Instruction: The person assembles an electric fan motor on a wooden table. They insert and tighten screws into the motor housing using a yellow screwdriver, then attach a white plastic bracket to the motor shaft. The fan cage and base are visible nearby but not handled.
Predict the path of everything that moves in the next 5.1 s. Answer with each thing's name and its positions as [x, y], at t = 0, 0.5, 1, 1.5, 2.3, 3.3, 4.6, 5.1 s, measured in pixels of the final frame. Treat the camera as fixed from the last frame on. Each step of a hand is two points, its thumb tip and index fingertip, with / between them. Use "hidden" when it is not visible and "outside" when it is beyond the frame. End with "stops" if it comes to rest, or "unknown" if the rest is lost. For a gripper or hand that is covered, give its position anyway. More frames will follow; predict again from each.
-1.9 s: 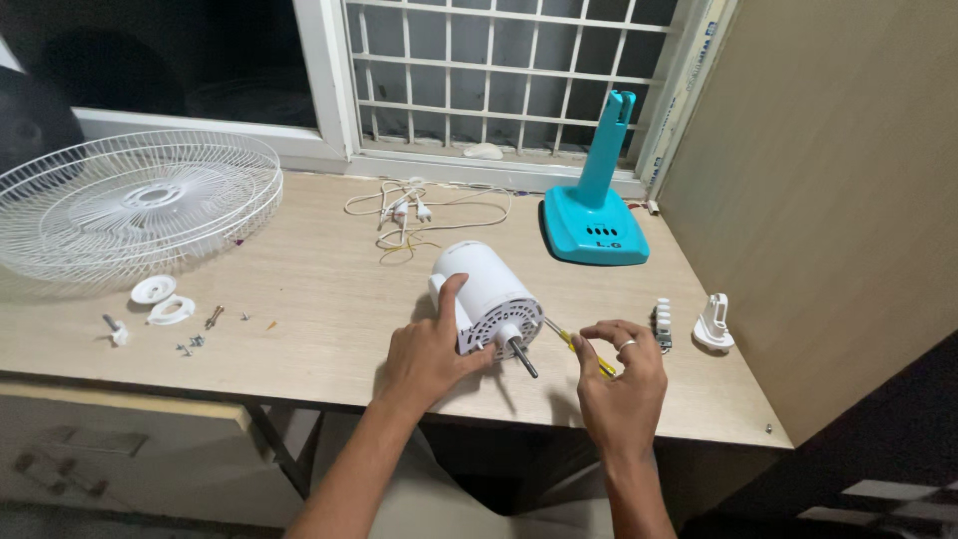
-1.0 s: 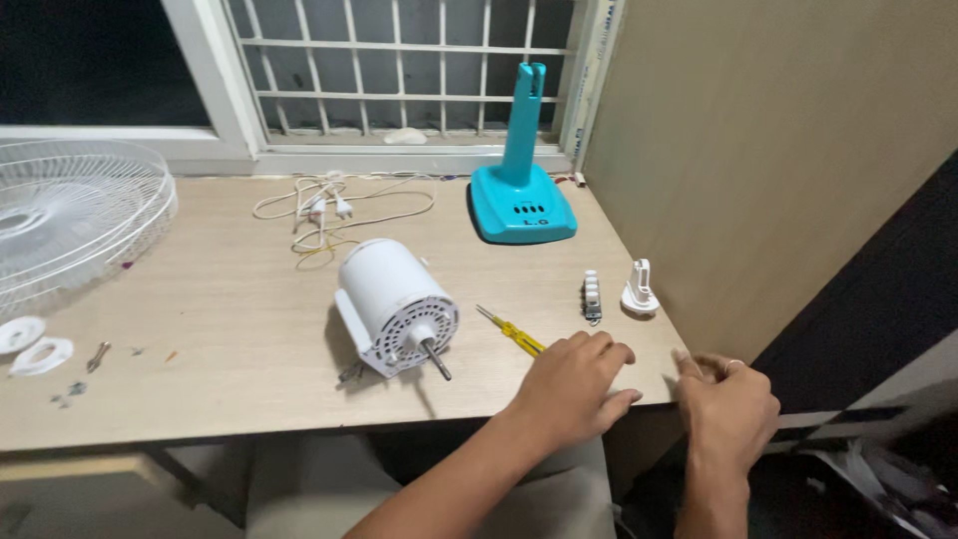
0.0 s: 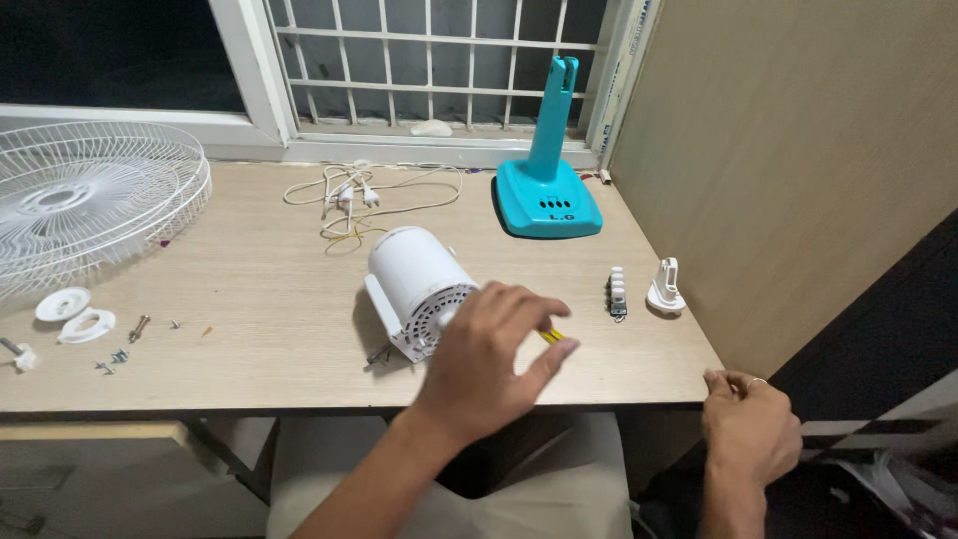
white fan motor: [421, 290] [421, 290] [416, 286] [409, 285] [389, 278] [379, 279] [388, 301] [397, 314]
left hand: [572, 349]/[559, 320] [456, 398]/[474, 327] [464, 360]/[466, 349] [392, 245]/[411, 243] [376, 219]/[357, 205] [366, 295]/[386, 342] [356, 244]/[360, 239] [367, 263]/[376, 290]
right hand: [712, 377]/[725, 383] [620, 328]/[614, 321] [515, 314]/[509, 313] [493, 303]/[483, 309] [470, 305]/[459, 310] [427, 309]/[429, 320] [426, 323]/[427, 338] [462, 322]/[450, 330]

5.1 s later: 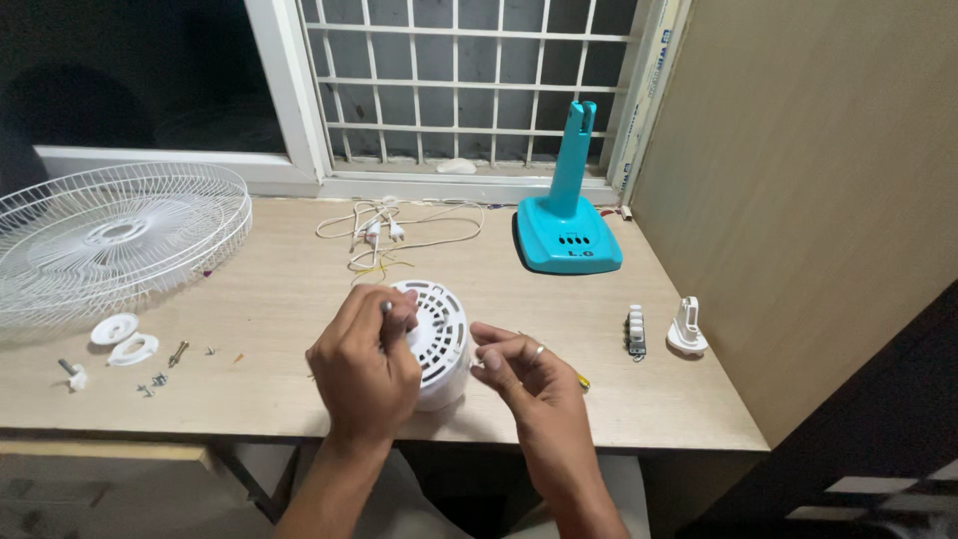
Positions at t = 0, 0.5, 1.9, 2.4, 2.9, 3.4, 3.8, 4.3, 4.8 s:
white fan motor: [425, 343] [416, 342] [427, 352] [432, 349] [429, 339] [432, 313] stops
yellow screwdriver: [578, 377] [578, 377] [578, 377] [578, 377] [578, 377] [578, 377] [578, 377] [578, 377] [547, 352]
small metal screw: [476, 361] [467, 349] [459, 365] [465, 358] [470, 348] [474, 339] stops
left hand: [398, 294]/[406, 319] [400, 325]/[411, 345] [442, 354]/[438, 368] [434, 353]/[438, 362] [440, 357]/[447, 355] [452, 351]/[449, 347] stops
right hand: [486, 352]/[475, 360] [479, 361]/[474, 348] [471, 374]/[469, 362] [475, 370]/[471, 354] [471, 359]/[473, 351] [473, 351]/[474, 328] [470, 352]/[468, 334] [467, 349]/[469, 333] [540, 368]/[562, 341]

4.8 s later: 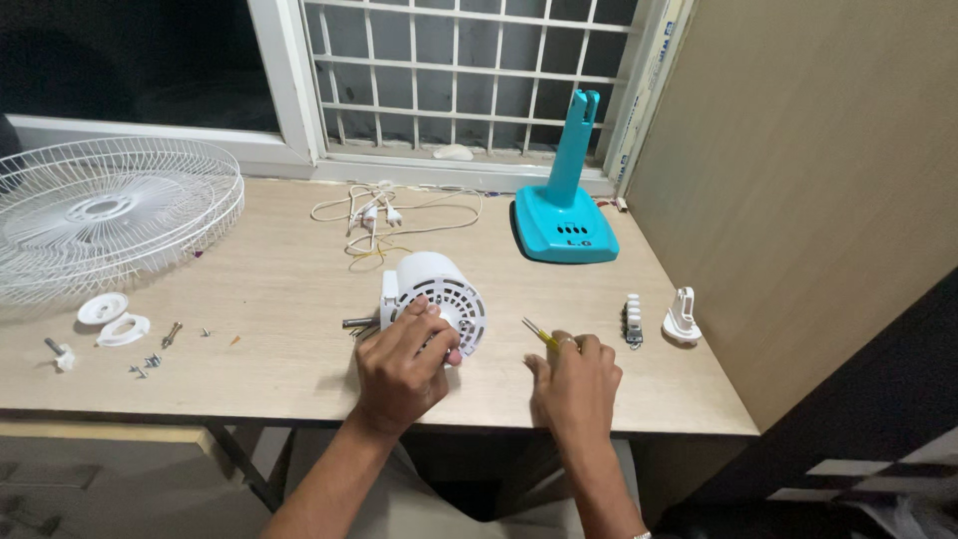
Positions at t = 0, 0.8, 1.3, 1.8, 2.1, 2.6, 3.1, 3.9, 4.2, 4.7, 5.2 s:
yellow screwdriver: [551, 343] [516, 367] [514, 368] [509, 373] [508, 374] [508, 373] [508, 368] [510, 372] [508, 371] [510, 375] [513, 378]
right hand: [534, 360]/[556, 333] [508, 372]/[509, 350] [508, 373]/[508, 346] [491, 377]/[498, 353] [488, 361]/[498, 359] [507, 382]/[501, 357] [499, 366]/[496, 345] [487, 351]/[501, 355] [489, 367]/[503, 360] stops

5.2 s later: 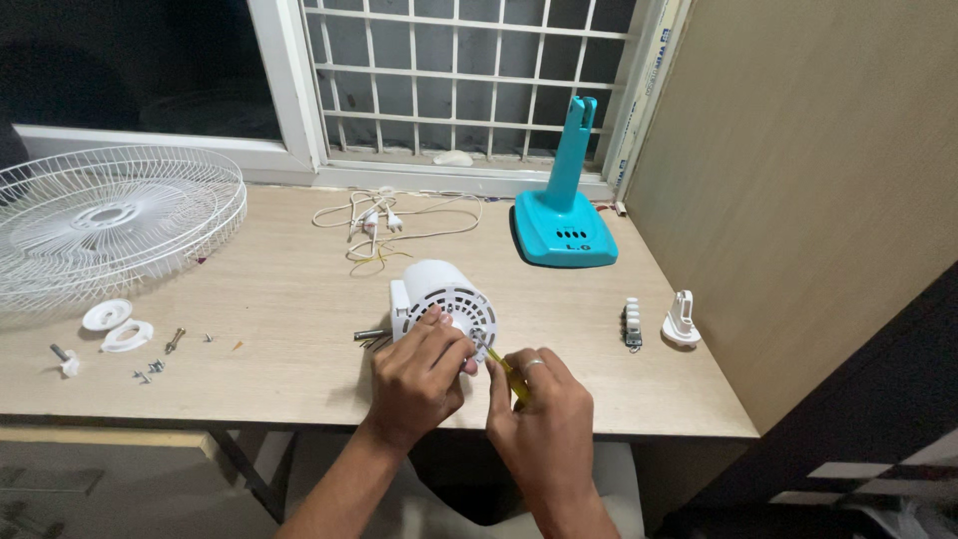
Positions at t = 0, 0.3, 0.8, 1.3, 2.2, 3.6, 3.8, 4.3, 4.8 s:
small metal screw: [477, 335] [478, 336] [480, 338] [483, 339] [489, 345] stops
left hand: [467, 343]/[463, 346] [464, 345]/[462, 348] [466, 348]/[464, 348] [470, 351]/[468, 349] [476, 364]/[479, 356] [491, 365]/[485, 363] stops
right hand: [493, 365]/[507, 362] [495, 363]/[508, 346] [490, 361]/[505, 345] [492, 365]/[508, 355] [501, 371]/[508, 358] [509, 386]/[511, 363] [510, 376]/[514, 364] [506, 365]/[515, 375] [509, 372]/[510, 366]

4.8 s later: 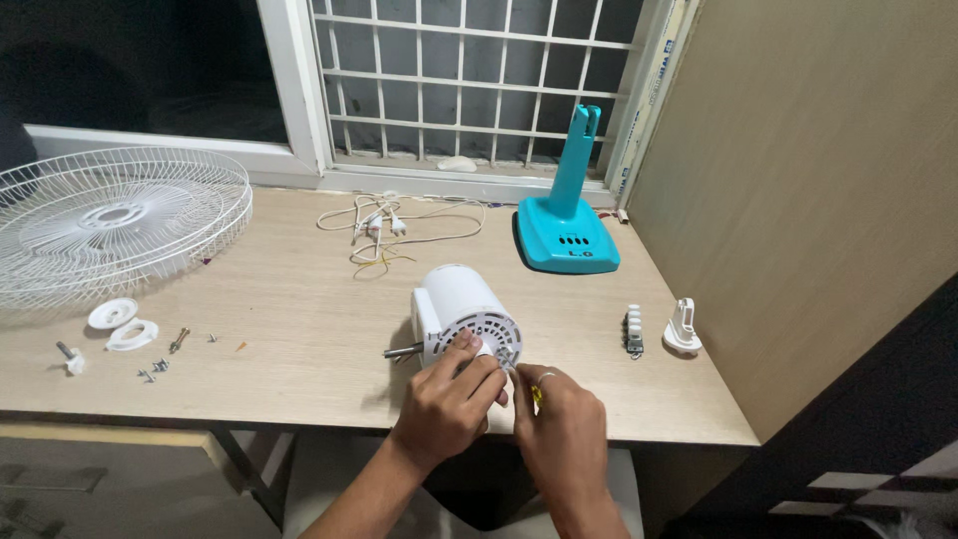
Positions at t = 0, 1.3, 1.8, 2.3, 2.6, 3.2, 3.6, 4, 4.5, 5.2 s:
white fan motor: [465, 317] [469, 318] [467, 315] [467, 314] [472, 316] [432, 284] [425, 280] stops
yellow screwdriver: [534, 392] [538, 393] [526, 390] [528, 390] [531, 397] [586, 359] [600, 369] stops
left hand: [502, 377]/[494, 374] [508, 387]/[500, 383] [506, 379]/[494, 382] [495, 380]/[498, 375] [493, 369]/[494, 363] [436, 211]/[431, 230] [439, 205]/[422, 205] [393, 248]/[390, 218] [411, 289]/[390, 260] [408, 304]/[368, 268]
right hand: [517, 378]/[519, 371] [521, 382]/[530, 383] [513, 380]/[514, 378] [517, 374]/[518, 368] [521, 368]/[509, 378] [575, 364]/[577, 347] [524, 341]/[533, 315] [435, 351]/[480, 292] [433, 360]/[463, 308] [445, 351]/[471, 306]

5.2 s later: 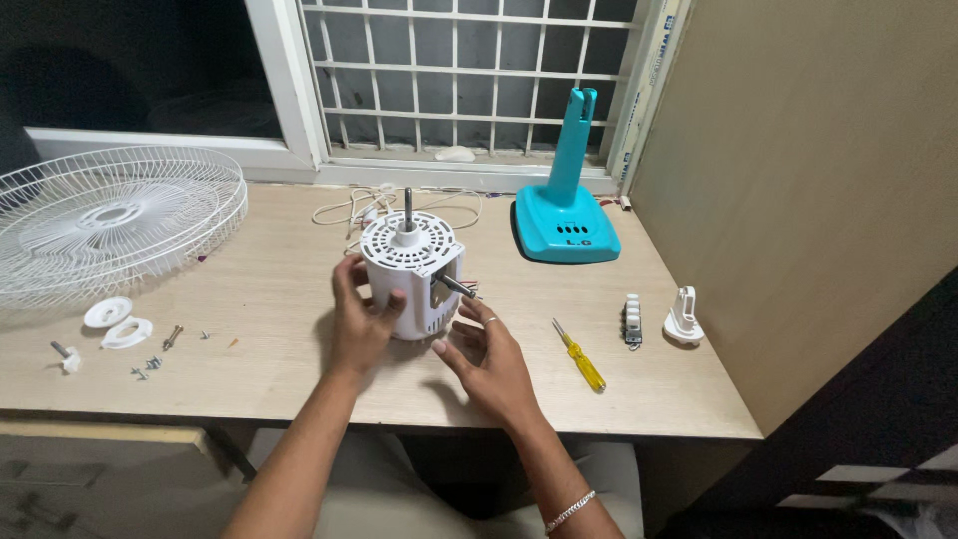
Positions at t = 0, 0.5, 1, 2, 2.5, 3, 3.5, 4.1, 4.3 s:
white plastic bracket: [683, 317] [683, 317] [683, 317] [674, 300] [689, 299] [537, 313] [544, 327] stops
left hand: [398, 297]/[360, 262] [407, 304]/[345, 266] [449, 326]/[363, 265] stops
right hand: [437, 344]/[464, 298] [515, 320]/[517, 309] [485, 346]/[487, 341] [678, 312]/[695, 287] [662, 300]/[676, 297] [520, 337]/[523, 322] [471, 285]/[471, 260] stops

